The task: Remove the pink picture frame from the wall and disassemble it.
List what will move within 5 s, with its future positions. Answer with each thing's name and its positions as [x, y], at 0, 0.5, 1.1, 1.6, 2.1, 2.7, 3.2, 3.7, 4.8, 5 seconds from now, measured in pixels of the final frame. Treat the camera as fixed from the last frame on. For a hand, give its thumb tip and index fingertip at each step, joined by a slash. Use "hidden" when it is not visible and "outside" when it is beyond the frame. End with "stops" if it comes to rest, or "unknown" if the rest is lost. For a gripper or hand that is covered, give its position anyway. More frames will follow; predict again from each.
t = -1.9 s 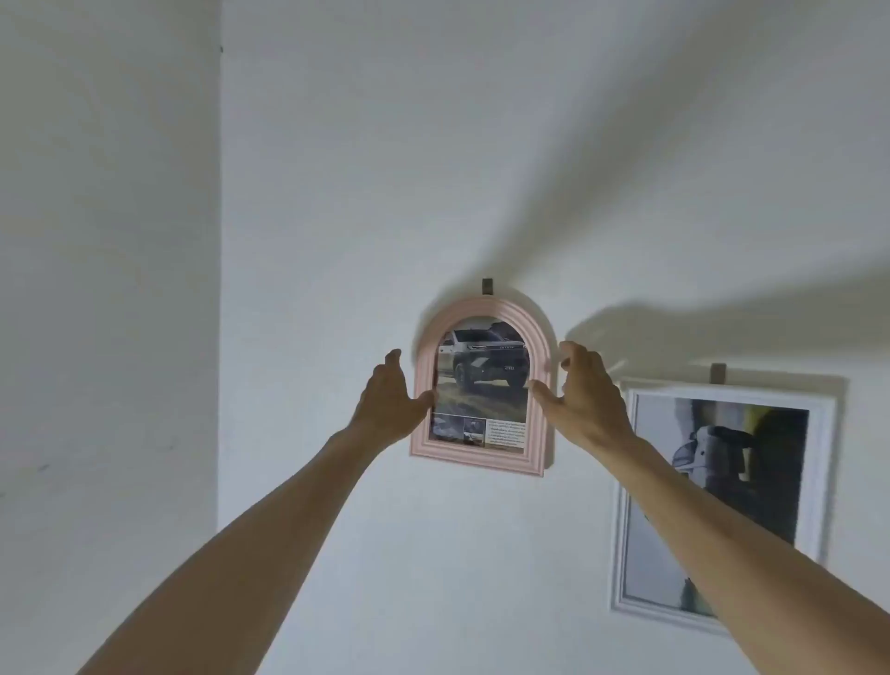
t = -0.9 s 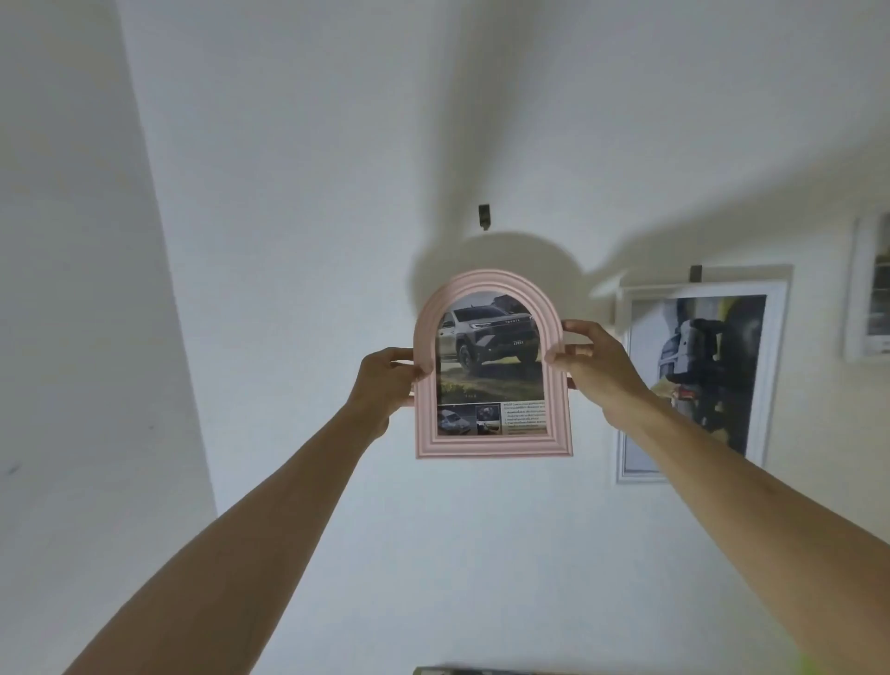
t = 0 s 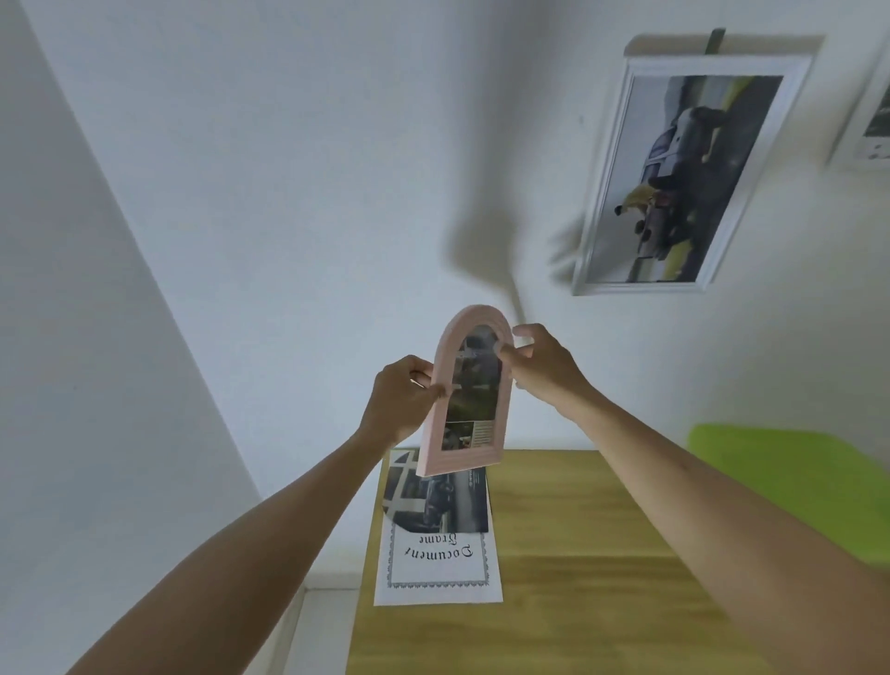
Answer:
pink arched picture frame: [469, 390] [495, 416] [512, 421] [528, 428] [528, 455] [557, 463] [573, 474] [567, 511] [551, 525] [555, 529]
brown arched backing board: hidden [489, 412] [511, 421] [526, 429] [526, 456] [559, 464] [583, 467] [597, 511] [653, 516] [654, 514]
arched SUV brochure cutout with dashboard photos on reverse: [473, 388] hidden hidden hidden hidden hidden [526, 474] [538, 510] [548, 521] [553, 524]
left hand: [448, 386]/[436, 375] [514, 430]/[495, 407] [469, 404]/[454, 360] [494, 415]/[483, 375] [489, 444]/[483, 407] [522, 462]/[501, 433] [539, 485]/[519, 449] [537, 531]/[516, 489] [517, 539]/[495, 502] [519, 544]/[496, 506]
right hand: [497, 342]/[513, 331] [527, 374]/[515, 358] [576, 365]/[561, 328] [567, 387]/[552, 353] [555, 388]/[549, 381] [600, 413]/[595, 420] [632, 462]/[624, 461] [656, 528]/[646, 495] [649, 538]/[663, 513] [616, 531]/[614, 522]

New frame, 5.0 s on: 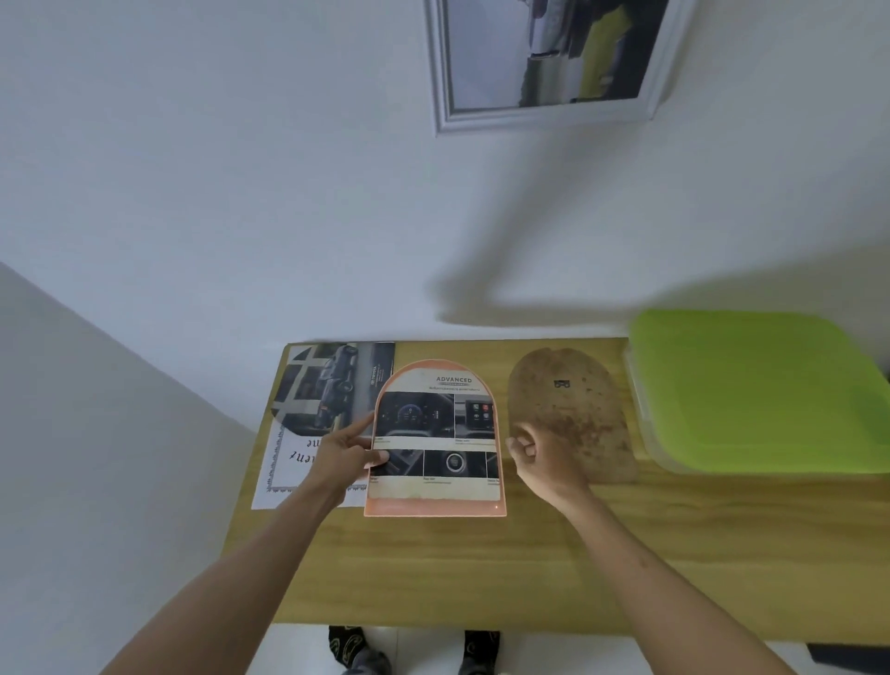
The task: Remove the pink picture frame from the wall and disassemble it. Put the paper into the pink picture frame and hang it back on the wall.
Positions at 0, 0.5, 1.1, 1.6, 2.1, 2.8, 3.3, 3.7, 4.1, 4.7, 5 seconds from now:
arched SUV brochure cutout with dashboard photos on reverse: [437, 434] [448, 441] [450, 442] [450, 443] [465, 440] [588, 508] [701, 551] [708, 551] [712, 548] [729, 528] [729, 528]
left hand: [385, 461]/[374, 416] [389, 463]/[393, 432] [417, 463]/[390, 445] [416, 464]/[391, 444] [406, 458]/[393, 437] [530, 527]/[535, 519] [667, 584]/[660, 571] [717, 594]/[698, 525] [713, 587]/[703, 521] [580, 515]/[557, 478] [447, 472]/[431, 443]
right hand: [509, 441]/[515, 427] [502, 453]/[496, 431] [471, 460]/[488, 440] [474, 459]/[492, 435] [497, 473]/[501, 441] [652, 560]/[659, 517] [802, 591]/[792, 543] [773, 577]/[762, 529] [773, 576]/[767, 531] [623, 520]/[622, 484] [498, 472]/[500, 441]

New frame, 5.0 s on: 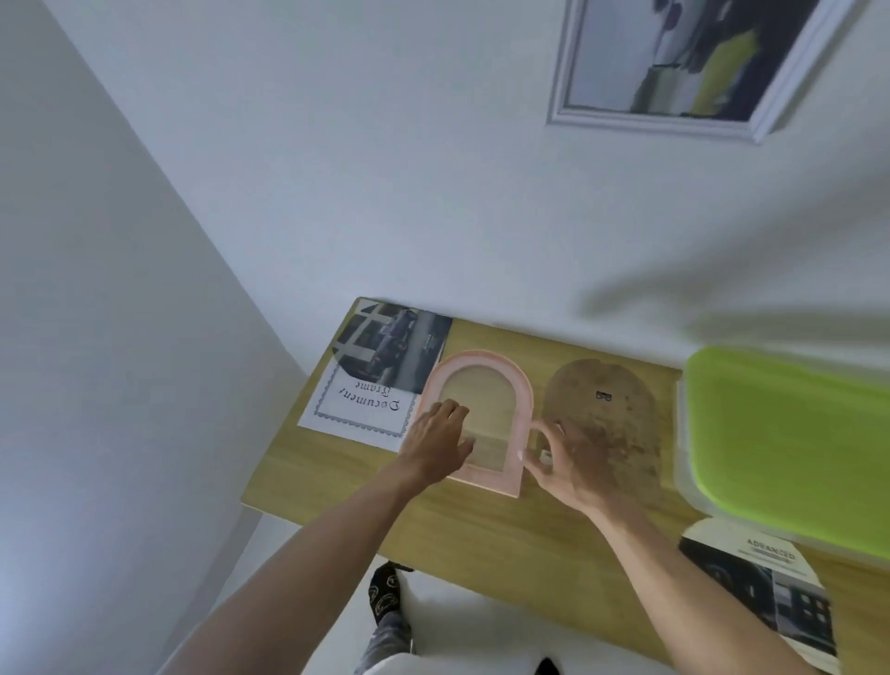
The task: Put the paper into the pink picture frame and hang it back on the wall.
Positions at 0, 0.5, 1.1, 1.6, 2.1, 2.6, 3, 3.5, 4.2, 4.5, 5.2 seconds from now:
arched dark pickup truck picture: [392, 347] [392, 347] [387, 342] [386, 340] [363, 311] [407, 304] [456, 350] [470, 410] stops
left hand: [474, 437]/[465, 409] [363, 379]/[362, 355] [361, 365]/[364, 356] [359, 388]/[363, 365] [346, 307]/[337, 300] [364, 291]/[357, 279] [403, 361]/[412, 329] [416, 410]/[428, 388] [432, 406]/[430, 387] [431, 400]/[429, 381] [565, 442]/[559, 433]
right hand: [522, 450]/[530, 425] [399, 383]/[411, 357] [383, 375]/[393, 350] [393, 389]/[389, 383] [396, 332]/[374, 302] [453, 318]/[462, 281] [495, 372]/[515, 346] [511, 433]/[517, 412] [511, 428]/[520, 408] [513, 426]/[522, 407] [622, 454]/[654, 433]

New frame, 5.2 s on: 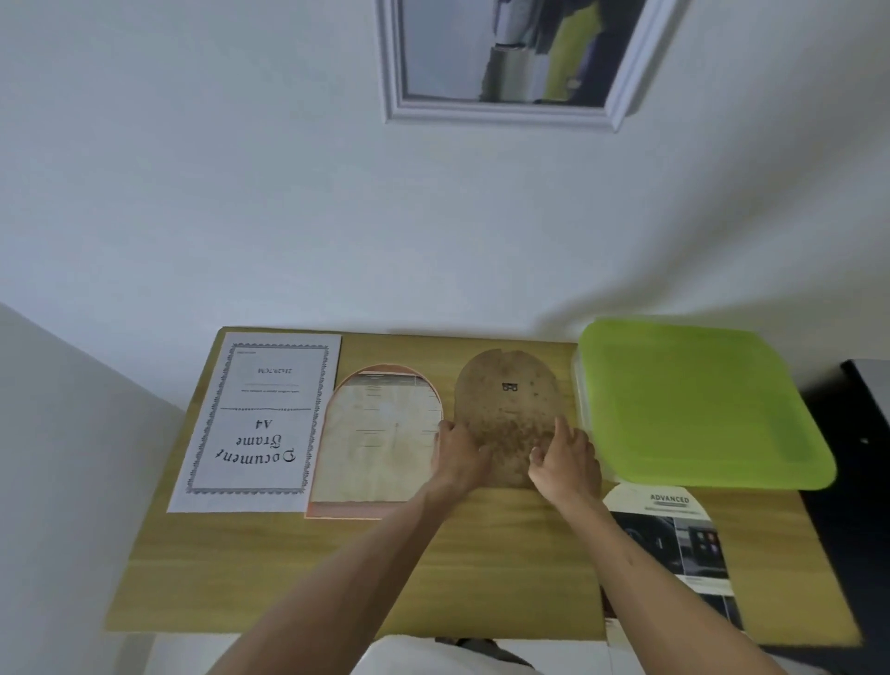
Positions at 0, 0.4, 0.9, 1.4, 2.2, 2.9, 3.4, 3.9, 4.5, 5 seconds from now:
pink arched picture frame: [378, 443] [378, 443] [378, 443] [378, 443] [378, 443] [378, 443] [378, 443] [375, 450] [392, 436] [402, 403]
brown arched backing board: [510, 418] [515, 417] [449, 409] [386, 440] [384, 450] [385, 452] [385, 451] [383, 450] [402, 434] [413, 394]
left hand: [481, 452]/[474, 441] [480, 437]/[464, 416] [397, 426]/[404, 394] [309, 476]/[332, 439] [320, 465]/[332, 446] [328, 470]/[362, 381] [330, 461]/[363, 378] [345, 465]/[331, 415] [335, 435]/[324, 394] [351, 416]/[346, 374]
right hand: [537, 448]/[562, 418] [528, 444]/[565, 424] [490, 435]/[507, 415] [431, 478]/[449, 443] [422, 485]/[437, 442] [423, 481]/[397, 387] [424, 483]/[397, 385] [410, 473]/[414, 409] [438, 439]/[456, 420] [451, 399]/[474, 367]

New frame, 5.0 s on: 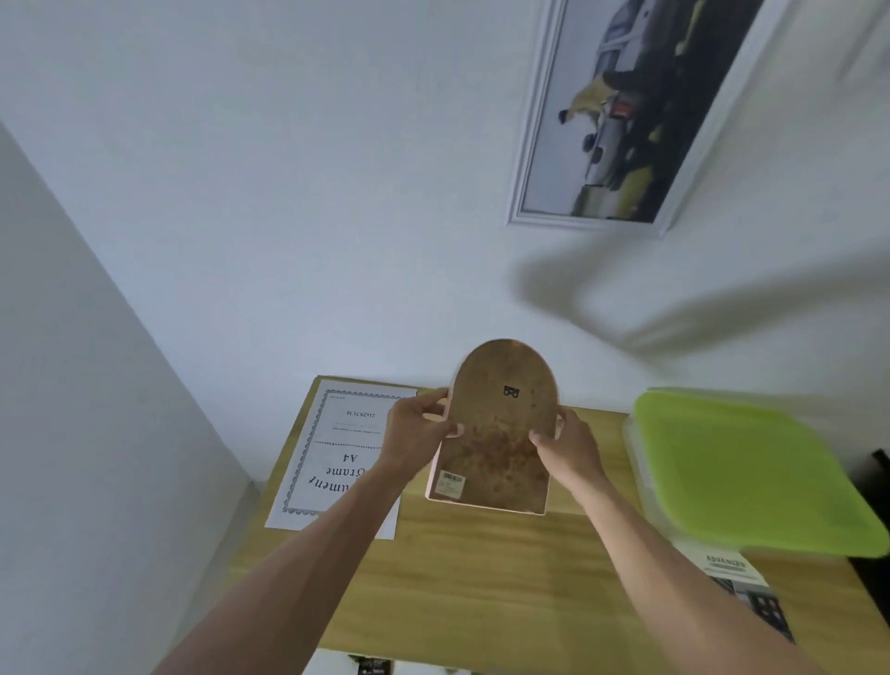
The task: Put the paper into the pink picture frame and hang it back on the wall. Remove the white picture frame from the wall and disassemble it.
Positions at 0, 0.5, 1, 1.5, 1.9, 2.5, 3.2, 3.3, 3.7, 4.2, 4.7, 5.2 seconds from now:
pink arched picture frame: [496, 427] [582, 401] [565, 322] [443, 130] outside outside outside outside outside outside stops
arched dark pickup truck picture: hidden hidden [559, 317] [442, 130] outside outside outside outside outside outside stops
left hand: [461, 430]/[464, 393] [614, 456]/[598, 410] [499, 282]/[485, 240] [357, 64]/[345, 13] outside outside outside outside outside outside [550, 33]/outside [548, 75]/[543, 40]
right hand: [534, 429]/[550, 407] [606, 381]/[594, 362] [663, 277]/[657, 251] [534, 68]/[542, 19] outside outside outside outside outside outside [732, 9]/outside [732, 88]/[756, 57]

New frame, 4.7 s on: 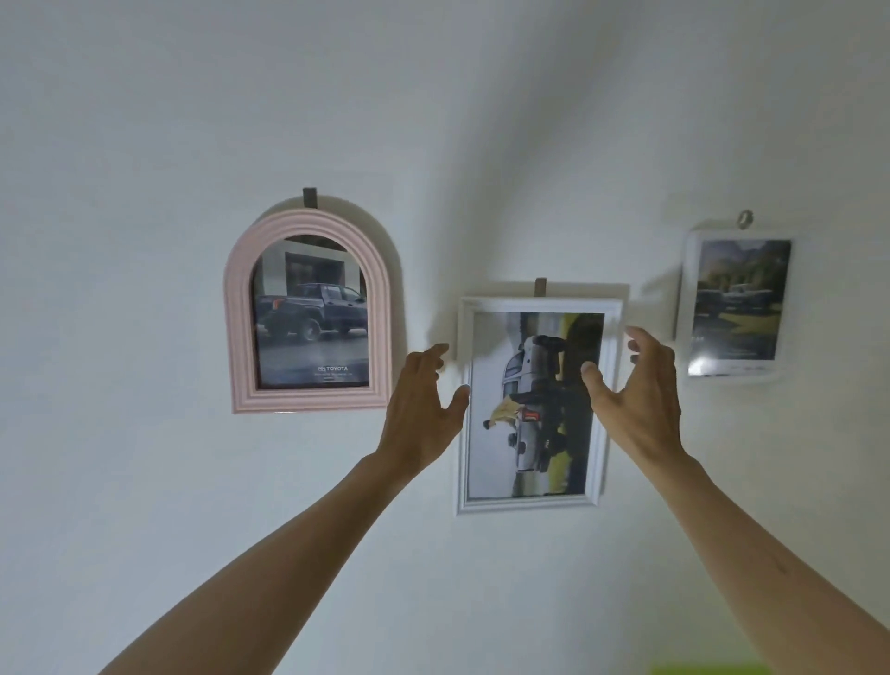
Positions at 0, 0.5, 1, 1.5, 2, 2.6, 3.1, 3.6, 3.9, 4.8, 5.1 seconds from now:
white rectangular picture frame: [535, 405] [538, 405] [552, 464] [541, 631] outside outside outside outside outside stops
left hand: [467, 389]/[445, 344] [471, 407]/[462, 383] [490, 463]/[478, 441] [495, 640]/[472, 611] outside outside outside outside outside outside outside
right hand: [585, 366]/[626, 332] [605, 401]/[611, 380] [624, 451]/[628, 425] [617, 619]/[617, 582] outside/[517, 665] outside outside outside outside outside outside

